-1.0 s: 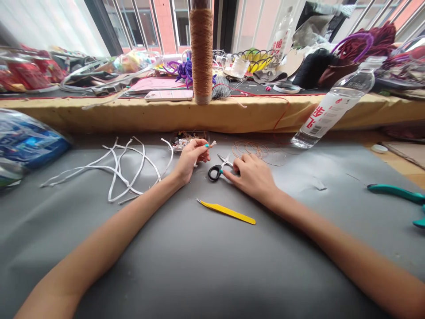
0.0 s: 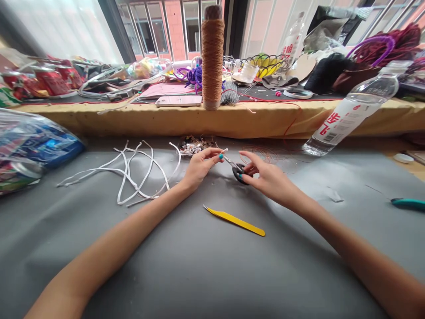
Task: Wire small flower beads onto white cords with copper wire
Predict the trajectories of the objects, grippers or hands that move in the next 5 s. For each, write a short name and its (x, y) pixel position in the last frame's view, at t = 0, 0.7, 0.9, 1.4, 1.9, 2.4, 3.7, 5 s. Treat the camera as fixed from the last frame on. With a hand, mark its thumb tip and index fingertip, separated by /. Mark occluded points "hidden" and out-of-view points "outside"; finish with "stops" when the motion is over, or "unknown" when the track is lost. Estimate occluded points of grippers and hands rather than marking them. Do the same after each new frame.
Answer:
black-handled scissors: (237, 168) (245, 170) (245, 172) (248, 175) (253, 173) (252, 183) (251, 182) (254, 184)
small flower bead with copper wire: (225, 152) (223, 154) (223, 156) (225, 161) (226, 160) (229, 165) (229, 168) (229, 181)
left hand: (224, 157)/(224, 153) (219, 155)/(221, 154) (220, 157)/(217, 150) (222, 160)/(220, 153) (223, 159)/(223, 159) (226, 162)/(227, 162) (225, 163)/(227, 165) (227, 182)/(218, 190)
right hand: (245, 177)/(240, 154) (241, 178)/(237, 168) (240, 179)/(238, 176) (242, 180)/(240, 180) (250, 182)/(249, 180) (247, 192)/(245, 190) (246, 191)/(244, 190) (262, 189)/(248, 178)

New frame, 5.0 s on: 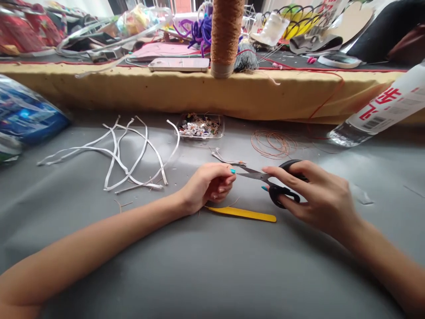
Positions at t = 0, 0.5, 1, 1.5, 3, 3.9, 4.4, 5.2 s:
black-handled scissors: (271, 179) (271, 181) (270, 184) stops
left hand: (234, 174)/(222, 183) (233, 175)/(223, 184) (235, 176)/(221, 182) (240, 174)/(236, 184) (229, 176)/(228, 183) (227, 178)/(227, 182) (231, 177)/(227, 180) (232, 178)/(230, 184)
right hand: (276, 184)/(261, 170) (278, 182)/(266, 169) (280, 185)/(264, 176) (281, 190)/(267, 176) (284, 192)/(268, 180) (282, 190)/(267, 181) (285, 184)/(273, 182) (279, 185)/(269, 179)

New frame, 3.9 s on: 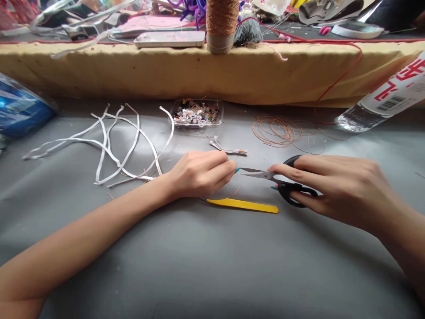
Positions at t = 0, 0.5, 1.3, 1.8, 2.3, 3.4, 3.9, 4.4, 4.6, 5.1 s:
left hand: (227, 168)/(228, 173) (232, 167)/(227, 170) (232, 169)/(231, 175) (232, 167)/(230, 176) (232, 168)/(231, 177) (233, 168)/(232, 178) (233, 169)/(231, 180) stops

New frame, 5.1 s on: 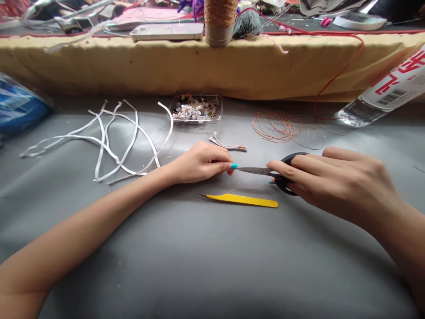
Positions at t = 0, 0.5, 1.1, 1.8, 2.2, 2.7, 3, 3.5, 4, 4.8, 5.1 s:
black-handled scissors: (274, 173) (274, 173) (273, 174) (273, 175) (273, 174) (273, 173) (273, 174) (271, 175) (272, 176) (272, 176) (285, 158)
small flower bead with copper wire: (238, 167) (237, 165) (237, 165) (237, 165) (236, 165) (236, 166) (237, 165) (237, 164) (236, 164) (235, 161) (230, 164)
left hand: (232, 164)/(229, 176) (234, 165)/(228, 176) (233, 164)/(227, 176) (232, 165)/(227, 176) (232, 164)/(227, 174) (232, 165)/(227, 176) (234, 166)/(227, 177) (233, 165)/(227, 176) (232, 165)/(227, 176) (234, 161)/(236, 168) (230, 165)/(232, 170)
right hand: (289, 169)/(272, 166) (281, 173)/(272, 164) (280, 178)/(271, 166) (280, 176)/(273, 169) (282, 175)/(273, 173) (281, 176)/(270, 169) (280, 177)/(270, 167) (280, 182)/(270, 169) (279, 181)/(272, 172) (277, 181)/(265, 168) (285, 168)/(279, 151)

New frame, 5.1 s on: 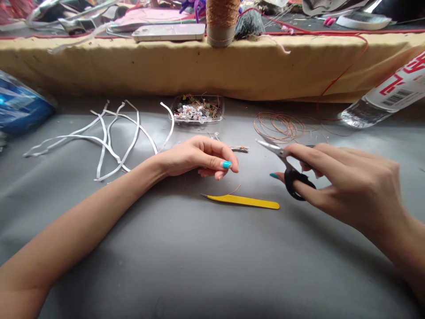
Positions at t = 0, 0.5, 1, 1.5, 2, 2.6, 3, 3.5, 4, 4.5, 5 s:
black-handled scissors: (287, 159) (276, 161) (282, 158) (276, 146) stops
small flower bead with copper wire: (231, 166) (231, 166) (231, 162) (236, 167) (234, 170) (236, 172) (236, 173) (235, 174) (239, 171) hidden hidden
short white cord with flower beads: (232, 149) (232, 149) (232, 149) (232, 149) (232, 149) (232, 149) (232, 149) (232, 149) (232, 149) (229, 150) (252, 167)
left hand: (231, 167)/(233, 171) (231, 170)/(230, 166) (230, 164)/(230, 163) (236, 167)/(229, 165) (238, 168)/(233, 169) (235, 173)/(231, 172) (233, 176)/(231, 171) (232, 177)/(230, 171) (240, 171)/(236, 169) (220, 145)/(223, 145) (244, 177)/(238, 175)
right hand: (286, 169)/(280, 153) (280, 171)/(272, 158) (283, 176)/(283, 140) (250, 172)/(244, 168) (238, 172)/(234, 175) (237, 176)/(238, 180) (238, 177)/(236, 189) (237, 176)/(233, 187) (241, 172)/(236, 178) (266, 150)/(254, 153) (247, 167)/(248, 181)

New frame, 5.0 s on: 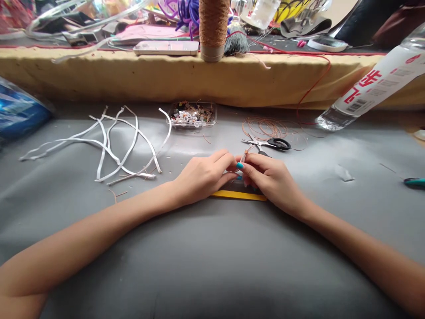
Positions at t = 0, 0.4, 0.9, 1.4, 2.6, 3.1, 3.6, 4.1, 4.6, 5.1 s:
yellow tweezers: (235, 195) (235, 195) (229, 185) (241, 163) (240, 162) (238, 161) (242, 168) (246, 174) (243, 165) (243, 160)
short white cord with flower beads: (242, 163) (240, 153) (217, 135) (216, 142) (216, 143) (216, 143) (218, 146) (221, 151) (217, 144) (215, 143)
left hand: (236, 173)/(231, 172) (237, 165)/(233, 167) (224, 141)/(221, 144) (232, 144)/(217, 155) (227, 149)/(220, 156) (225, 148)/(220, 156) (231, 149)/(220, 160) (233, 156)/(228, 163) (227, 151)/(222, 157) (225, 149)/(219, 156)
right hand: (238, 163)/(240, 176) (250, 151)/(247, 151) (231, 185)/(233, 186) (248, 162)/(234, 155) (244, 165)/(230, 155) (241, 166)/(229, 160) (244, 165)/(235, 168) (244, 171)/(246, 185) (242, 166)/(238, 164) (243, 163)/(244, 160)

